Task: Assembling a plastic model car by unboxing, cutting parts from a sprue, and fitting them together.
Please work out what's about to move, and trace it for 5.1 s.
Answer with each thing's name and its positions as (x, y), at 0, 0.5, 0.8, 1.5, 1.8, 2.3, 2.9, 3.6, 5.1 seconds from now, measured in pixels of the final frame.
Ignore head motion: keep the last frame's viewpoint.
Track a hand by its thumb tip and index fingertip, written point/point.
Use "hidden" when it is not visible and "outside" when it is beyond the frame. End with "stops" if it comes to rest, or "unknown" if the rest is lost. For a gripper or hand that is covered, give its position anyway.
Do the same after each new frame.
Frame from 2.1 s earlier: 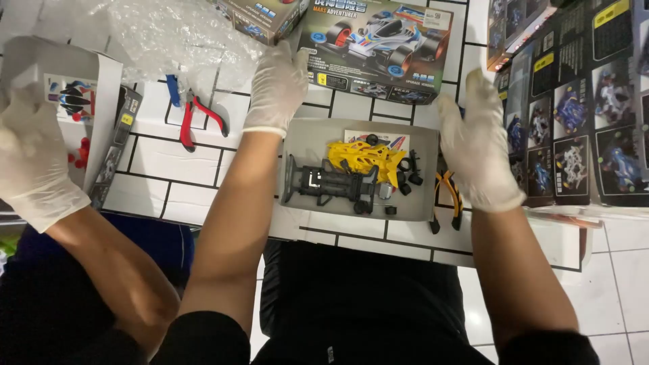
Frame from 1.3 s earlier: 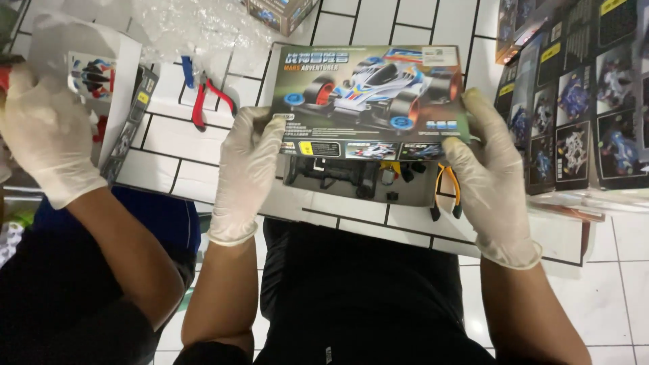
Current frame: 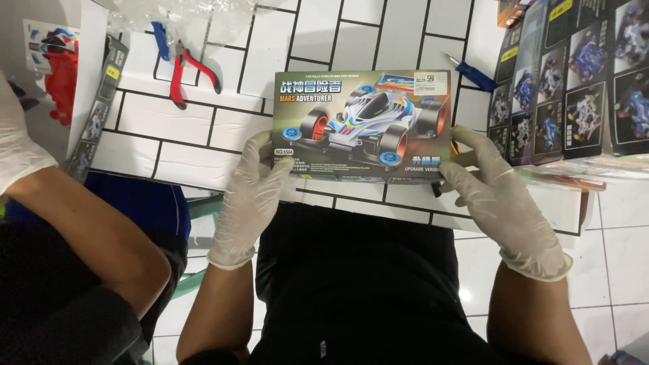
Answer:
Mars Adventurer box lid: (361, 123) (362, 122) (364, 124) (360, 124) (358, 120) (360, 119) (361, 123) (358, 116) outside
left hand: (290, 160)/(283, 135) (295, 160)/(287, 133) (297, 162)/(289, 134) (306, 139)/(285, 115) (311, 130)/(285, 106) (307, 101)/(271, 65) (316, 108)/(274, 73) (309, 139)/(286, 118) (365, 34)/outside
right hand: (443, 164)/(444, 131) (439, 166)/(436, 135) (440, 172)/(435, 141) (434, 93)/(440, 67) (427, 90)/(433, 63) (429, 81)/(430, 59) (427, 88)/(430, 67) (415, 142)/(432, 130) outside

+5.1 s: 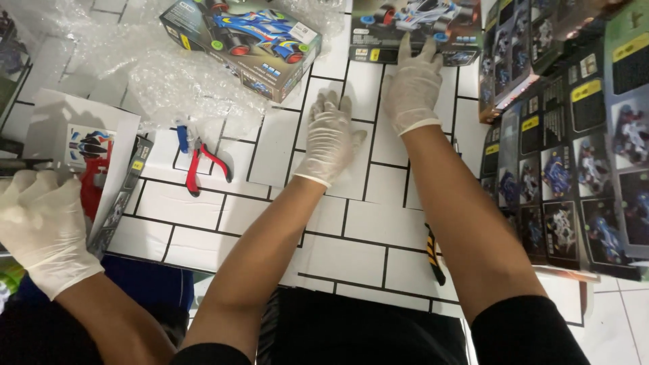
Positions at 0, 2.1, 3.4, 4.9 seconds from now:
Mars Adventurer box lid: (416, 22) (432, 46) hidden hidden
Phantom Blade box lid with blue car picture: (243, 41) (321, 66) (352, 223) (379, 153)
left hand: (365, 129)/(344, 94) (231, 20)/(220, 9) (297, 219)/(286, 208) (287, 162)/(281, 136)
right hand: (389, 77)/(410, 33) (386, 98)/(372, 81) (407, 245)/(420, 212) (462, 207)/(461, 154)

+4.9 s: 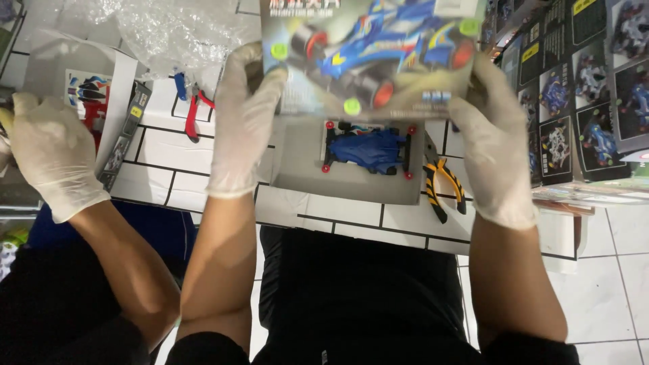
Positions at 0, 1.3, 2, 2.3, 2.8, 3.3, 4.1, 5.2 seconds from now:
Phantom Blade box lid with blue car picture: (369, 53) (351, 68) stops
blue model car: (366, 149) (361, 152) (342, 149) (328, 141) (333, 147) (330, 152) (319, 147) (314, 133)
left hand: (278, 75)/(272, 51) (306, 117)/(299, 86) (344, 139)/(330, 117) (325, 136)/(317, 122) (330, 142)/(325, 130) (322, 143)/(318, 136) (305, 138)/(301, 128) (303, 122)/(296, 111)
right hand: (453, 105)/(453, 51) (359, 175)/(354, 135) (342, 173)/(336, 136) (377, 114)/(382, 101) (374, 129)/(375, 123) (372, 135)/(372, 131) (370, 139)/(363, 129) (364, 157)/(365, 154)

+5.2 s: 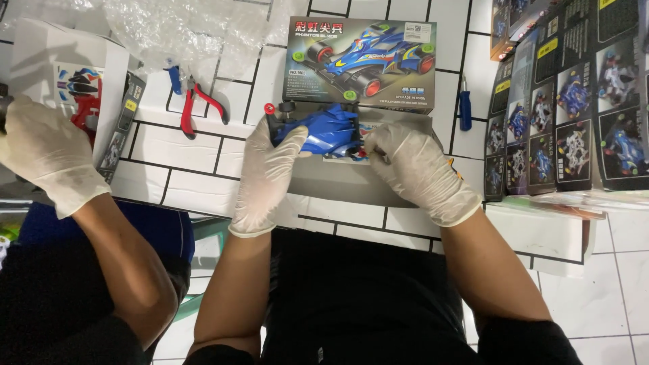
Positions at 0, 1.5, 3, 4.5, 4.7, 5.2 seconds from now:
blue model car: (319, 132) (367, 174) (319, 165) (326, 132) (319, 141) (319, 141)
small black tire: hidden hidden (371, 165) (398, 186) (387, 198) hidden
left hand: (309, 121)/(301, 109) (337, 127)/(340, 123) (342, 146)/(340, 141) (339, 135)/(323, 102) (367, 176)/(366, 137) (396, 213)/(392, 190)
right hand: (371, 157)/(372, 154) (363, 112)/(364, 109) (368, 138)/(359, 126) (390, 168)/(374, 169) (379, 185)/(369, 183) (403, 243)/(400, 204)

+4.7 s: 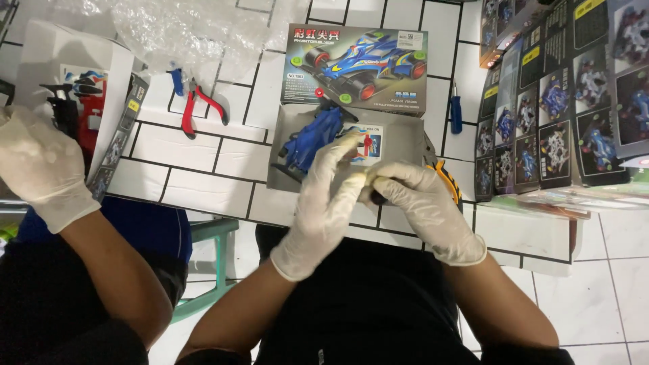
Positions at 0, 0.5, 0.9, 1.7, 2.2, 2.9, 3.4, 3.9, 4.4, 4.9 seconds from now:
small black tire: (377, 196) hidden hidden (310, 174) (335, 151) hidden hidden hidden hidden hidden
left hand: (357, 173)/(357, 137) (386, 210)/(383, 189) (398, 258)/(406, 237) (339, 180)/(337, 156) (342, 154)/(337, 131) (379, 159)/(383, 143) (371, 155)/(376, 135) (369, 156)/(382, 140) (367, 148)/(386, 143) (376, 147)/(379, 134)
right hand: (370, 183)/(361, 182) (392, 238)/(390, 202) (404, 252)/(377, 248) (453, 225)/(436, 219) (371, 161)/(367, 149) (374, 168)/(372, 150) (374, 159)/(375, 145) (373, 157)/(373, 148) (376, 154)/(375, 146) (373, 153)/(372, 141)

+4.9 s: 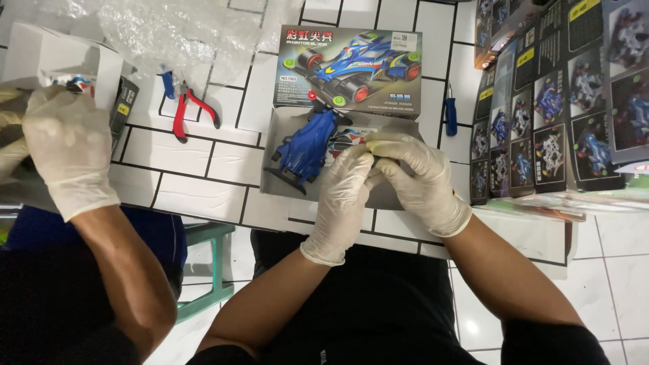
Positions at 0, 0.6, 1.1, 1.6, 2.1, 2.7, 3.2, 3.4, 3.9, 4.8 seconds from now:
blue model car: (305, 146) (305, 146) (315, 138) (319, 143) (339, 211) (344, 209) (352, 210) (351, 208) (354, 208) (318, 139)
small black tire: hidden (388, 150) (373, 169) (373, 169) hidden hidden hidden hidden hidden hidden
small black wheel hub: hidden (350, 140) (345, 183) stops
left hand: (372, 151)/(375, 137) (361, 144)/(356, 126) (322, 140)/(308, 104) (335, 126)/(315, 106) (374, 168)/(371, 146) (369, 185)/(368, 158) (377, 184)/(369, 167) (375, 185)/(364, 170) (379, 183)/(371, 164) (312, 100)/(307, 107)
right hand: (369, 157)/(368, 145) (387, 144)/(390, 137) (387, 148)/(377, 139) (384, 147)/(374, 137) (355, 149)/(357, 132) (343, 151)/(345, 143) (347, 151)/(346, 143) (355, 147)/(351, 143) (352, 157)/(342, 144) (354, 155)/(351, 131)

